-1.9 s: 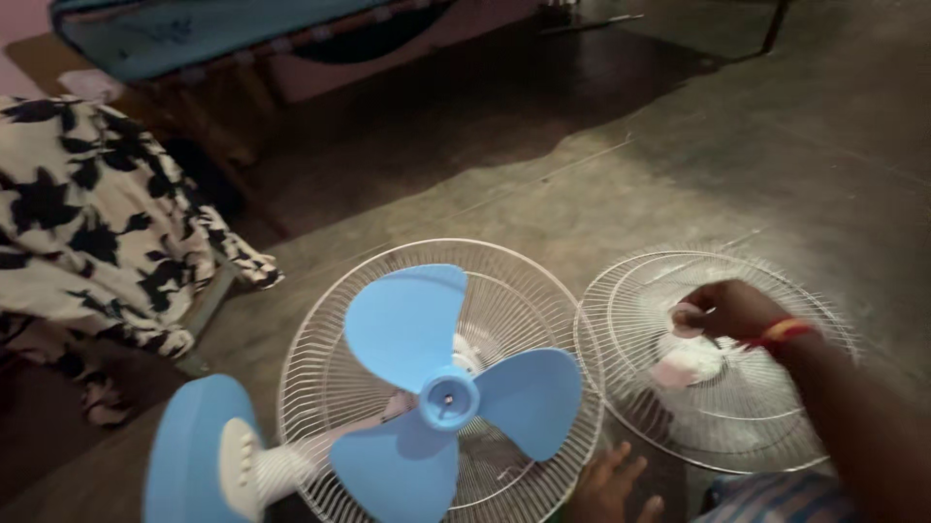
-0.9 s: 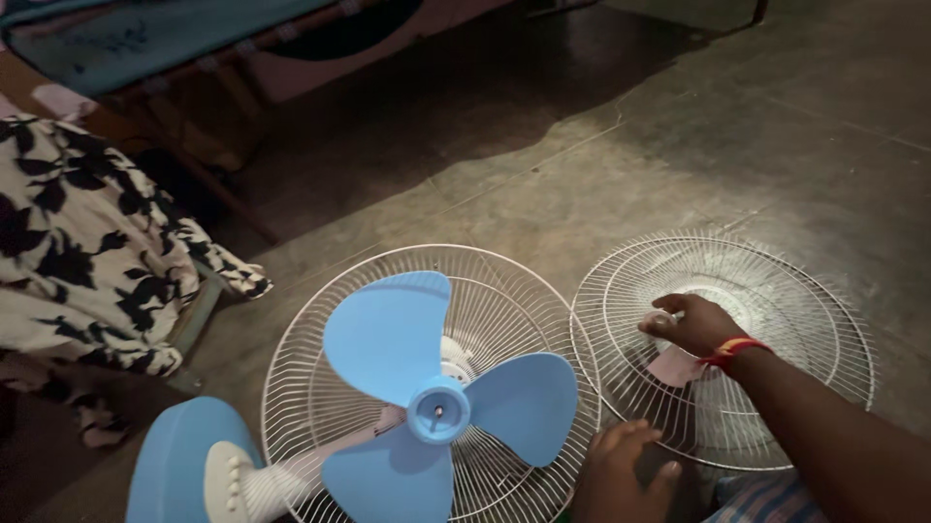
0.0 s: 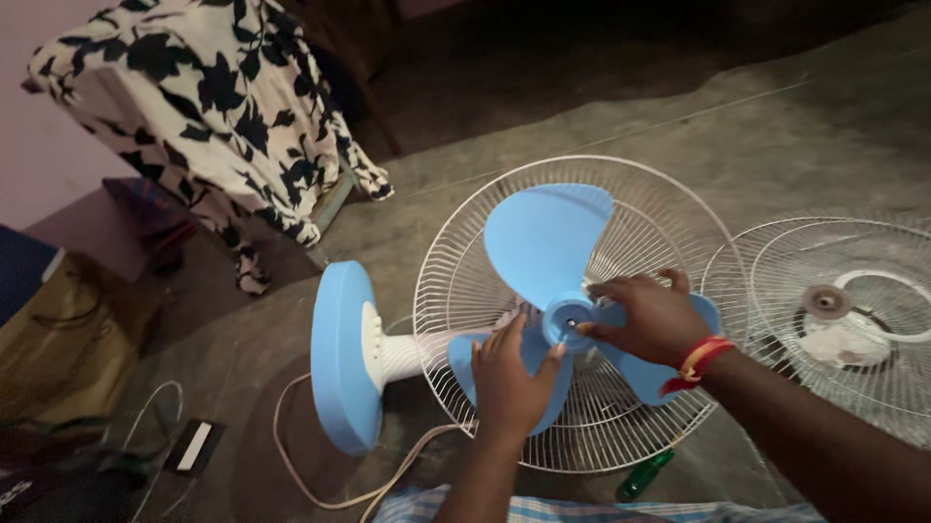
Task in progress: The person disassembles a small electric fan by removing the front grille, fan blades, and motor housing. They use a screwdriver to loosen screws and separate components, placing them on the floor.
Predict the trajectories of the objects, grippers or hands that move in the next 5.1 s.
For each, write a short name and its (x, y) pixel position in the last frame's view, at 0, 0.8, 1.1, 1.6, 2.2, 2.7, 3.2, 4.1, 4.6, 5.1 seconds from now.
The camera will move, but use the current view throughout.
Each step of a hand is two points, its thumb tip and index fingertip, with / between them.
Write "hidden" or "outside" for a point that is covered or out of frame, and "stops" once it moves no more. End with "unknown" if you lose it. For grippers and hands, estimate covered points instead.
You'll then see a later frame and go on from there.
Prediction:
blue three-blade fan propeller: (572, 324) (567, 329) (569, 333) (567, 332) (569, 335) (568, 334) (569, 335) (576, 344) (655, 268) outside
left hand: (559, 346)/(519, 310) (567, 343)/(534, 331) (569, 342)/(538, 329) (567, 346)/(537, 338) (565, 347)/(535, 340) (563, 343)/(536, 336) (566, 345)/(541, 340) (570, 358)/(542, 336) (577, 327)/(546, 292) (525, 366)/(504, 340)
right hand: (583, 336)/(589, 289) (574, 334)/(571, 298) (575, 343)/(572, 301) (574, 348)/(578, 307) (574, 345)/(578, 306) (568, 336)/(578, 309) (574, 346)/(577, 315) (579, 352)/(587, 320) (651, 264)/(650, 255) outside

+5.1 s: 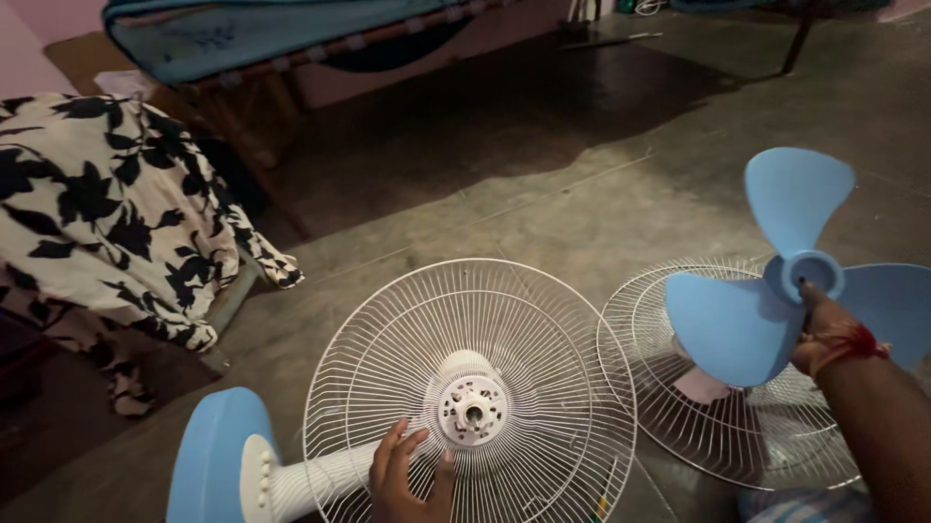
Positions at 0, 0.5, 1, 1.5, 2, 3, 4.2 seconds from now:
blue three-blade fan propeller: (807, 280) (765, 283) (748, 300) (742, 315) stops
green-handled screwdriver: (602, 506) (602, 506) (602, 506) (602, 506) (602, 506) (602, 506) outside
left hand: (449, 459)/(425, 431) (469, 464)/(454, 439) (474, 466)/(459, 443) (475, 466)/(459, 442) (476, 466)/(461, 441) (406, 442)/(328, 444) (406, 453)/(353, 424)
right hand: (806, 286)/(792, 298) (780, 297)/(767, 297) (743, 317)/(737, 318) (734, 320)/(732, 336) (624, 346)/(632, 349) (535, 423)/(545, 413) outside/(627, 514)

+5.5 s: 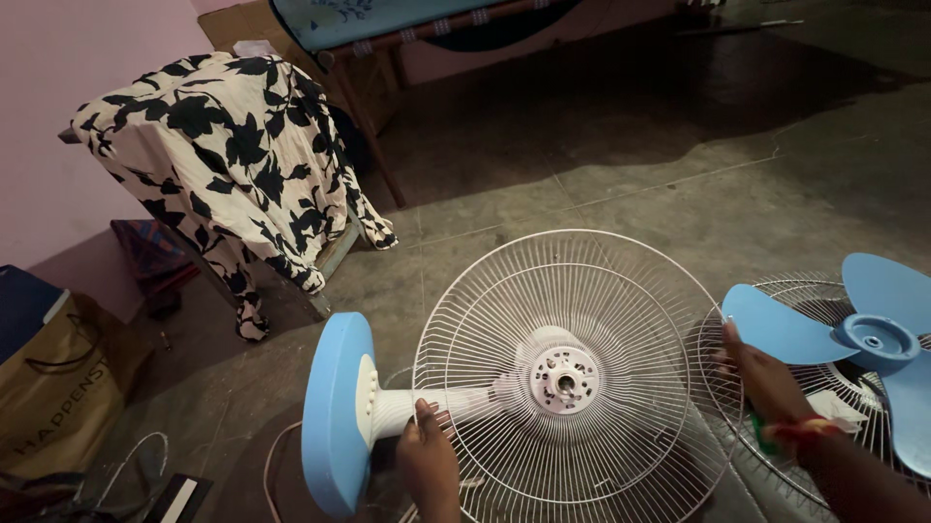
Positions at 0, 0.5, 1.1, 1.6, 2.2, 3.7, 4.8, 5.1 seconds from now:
white table fan with blue base and rear grille: (560, 375) (560, 375) (569, 377) (565, 377) (537, 319) (552, 384) (555, 395) (552, 395)
green-handled screwdriver: (755, 410) (748, 341) (729, 301) (686, 280) hidden (733, 420) (556, 329) (563, 315)
left hand: (424, 405)/(434, 415) (425, 410)/(436, 418) (392, 416)/(415, 428) (405, 408)/(419, 400) (355, 390)/(375, 381) (382, 379)/(390, 392) (435, 442)/(437, 501) (461, 457)/(463, 508)
right hand: (738, 328)/(723, 340) (721, 325)/(732, 367) (696, 296)/(704, 319) (660, 300)/(669, 306) (713, 322)/(710, 300) (674, 471)/(646, 433) (566, 411)/(555, 313) (551, 405)/(548, 327)

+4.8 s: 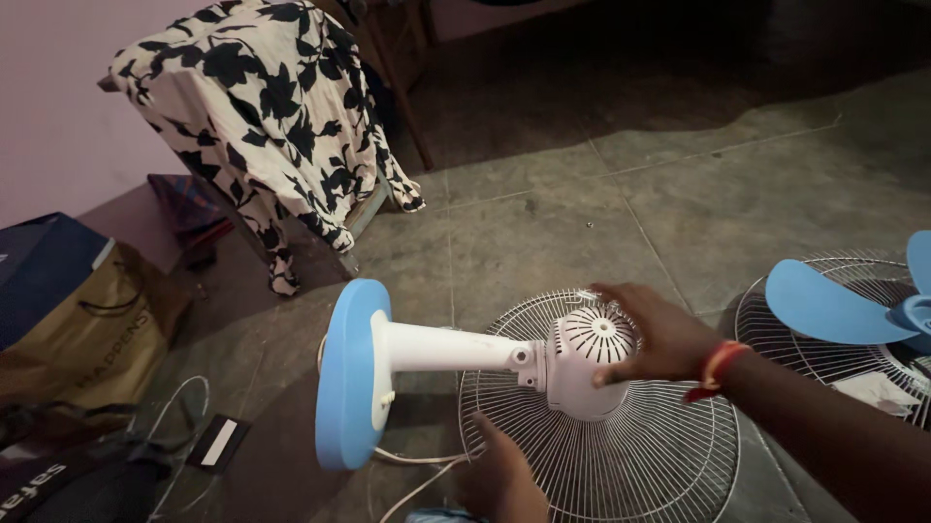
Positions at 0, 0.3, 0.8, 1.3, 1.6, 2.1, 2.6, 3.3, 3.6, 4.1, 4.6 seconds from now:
white table fan with blue base and rear grille: (588, 366) (584, 366) (597, 325) (593, 336) (597, 360) (622, 372) (611, 384) (605, 369) stops
green-handled screwdriver: (596, 298) (604, 284) (616, 263) (630, 282) (640, 306) (658, 346) (677, 390) (678, 378) (668, 375) (671, 380) (656, 371)
small white oscillation knob: hidden hidden hidden hidden hidden hidden (612, 436) (610, 414) (614, 409) stops
left hand: (462, 405)/(462, 461) (487, 421)/(486, 469) (533, 441)/(541, 479) (521, 423)/(494, 452) (513, 418)/(464, 434) (516, 370)/(489, 359) (537, 358)/(493, 336) (613, 415)/(599, 420) (624, 408)/(606, 414) (605, 401)/(615, 420) (617, 403)/(622, 424)
right hand: (602, 382)/(594, 282) (586, 376)/(585, 296) (595, 327)/(623, 266) (574, 334)/(640, 294) (575, 362)/(642, 305) (624, 367)/(679, 362) (626, 384)/(665, 393) (634, 403)/(648, 340) (636, 400)/(645, 336) (627, 397)/(642, 330) (610, 375)/(634, 337)

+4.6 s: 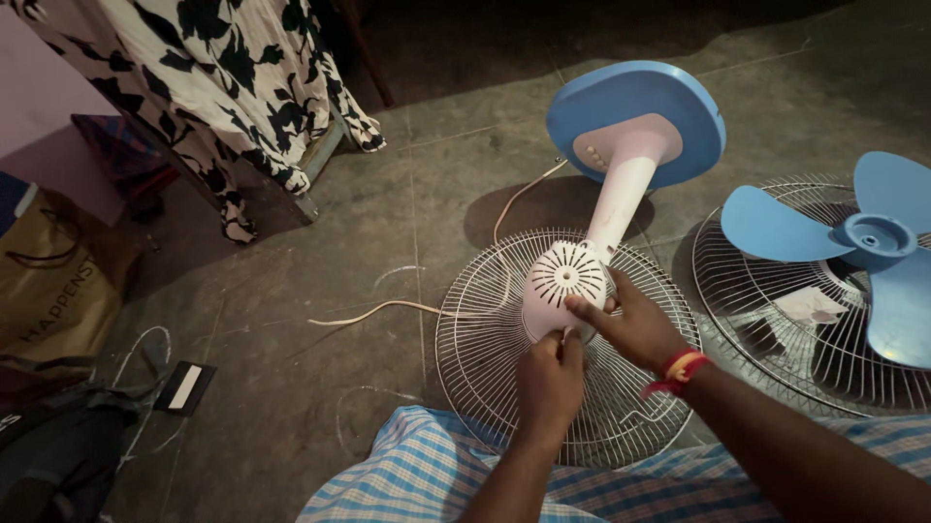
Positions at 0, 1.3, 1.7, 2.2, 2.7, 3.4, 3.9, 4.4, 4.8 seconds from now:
green-handled screwdriver: (612, 298) (639, 328) (635, 322) (638, 292) (639, 299) (639, 285) (582, 424) (592, 416) (580, 419)
small white oscillation knob: (567, 334) (569, 338) (578, 350) (569, 342) (569, 342) (571, 340) (573, 334) (575, 337) (576, 341)
left hand: (574, 330)/(579, 351) (568, 351)/(563, 336) (587, 367)/(574, 363) (573, 352)/(571, 367) (566, 335)/(584, 353) (561, 340)/(580, 354) (564, 335)/(581, 351) (564, 334)/(584, 358) (587, 393)/(565, 417)
right hand: (567, 303)/(593, 267) (592, 333)/(587, 341) (592, 328)/(588, 336) (602, 290)/(599, 259) (606, 294)/(597, 266) (621, 277)/(605, 270) (576, 402)/(560, 424) (583, 381)/(564, 401) (577, 371)/(551, 384)

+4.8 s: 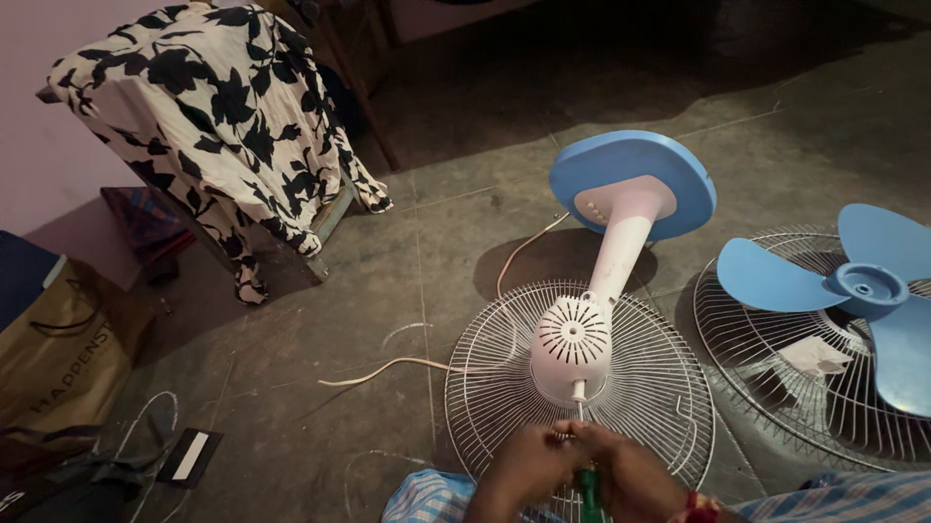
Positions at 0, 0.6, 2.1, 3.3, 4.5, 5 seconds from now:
green-handled screwdriver: (586, 468) (566, 458) (573, 465) (572, 420) (562, 438) (539, 435)
small white oscillation knob: (579, 391) (579, 391) (576, 384) (586, 381) (711, 264) (763, 301)
left hand: (592, 441)/(572, 466) (585, 470)/(579, 488) (577, 396)/(595, 413) (593, 408)/(576, 429) (602, 429)/(577, 421) (557, 431)/(541, 416)
right hand: (581, 418)/(556, 433) (571, 417)/(559, 425) (591, 383)/(566, 395) (585, 379)/(586, 398) (721, 268)/(714, 281) (760, 317)/(771, 309)

